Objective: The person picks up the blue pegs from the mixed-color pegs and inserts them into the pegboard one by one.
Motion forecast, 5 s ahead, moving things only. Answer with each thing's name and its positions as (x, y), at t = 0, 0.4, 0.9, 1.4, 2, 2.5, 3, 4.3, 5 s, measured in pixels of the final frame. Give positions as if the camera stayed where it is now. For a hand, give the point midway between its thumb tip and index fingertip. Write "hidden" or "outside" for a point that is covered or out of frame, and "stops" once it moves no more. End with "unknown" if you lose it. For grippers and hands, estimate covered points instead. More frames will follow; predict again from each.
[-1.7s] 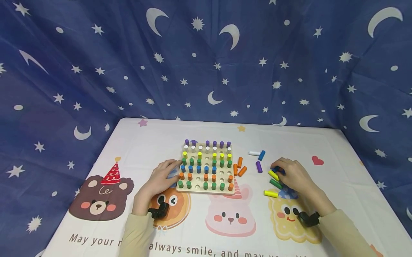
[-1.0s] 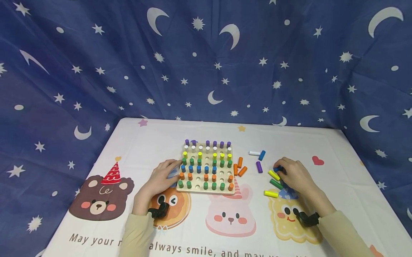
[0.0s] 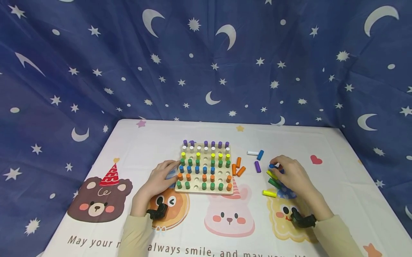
blue peg: (274, 166) (266, 166) (256, 165) (247, 164) (235, 164) (228, 166) (223, 168) (221, 170) (221, 171)
right hand: (270, 167) (264, 167) (254, 166) (245, 165) (233, 165) (226, 168) (222, 169) stops

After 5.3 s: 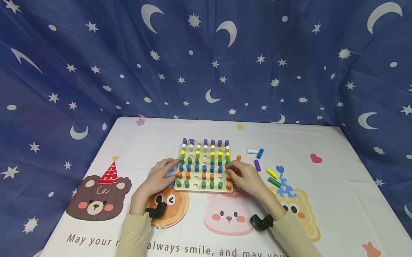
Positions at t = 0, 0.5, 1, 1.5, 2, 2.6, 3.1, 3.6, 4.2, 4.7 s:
right hand: (225, 170) (234, 169) (247, 168) (259, 165) (262, 158) (258, 155) (257, 154) (258, 153) (260, 154) (262, 154)

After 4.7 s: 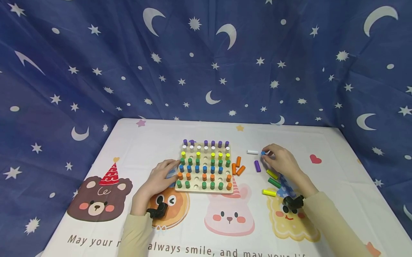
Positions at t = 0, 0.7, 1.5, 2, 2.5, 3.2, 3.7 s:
blue peg: (264, 153) (261, 155) (251, 161) (243, 164) (236, 167) (230, 169) (229, 169)
right hand: (262, 155) (258, 157) (249, 163) (240, 165) (233, 168) (228, 170) (228, 170)

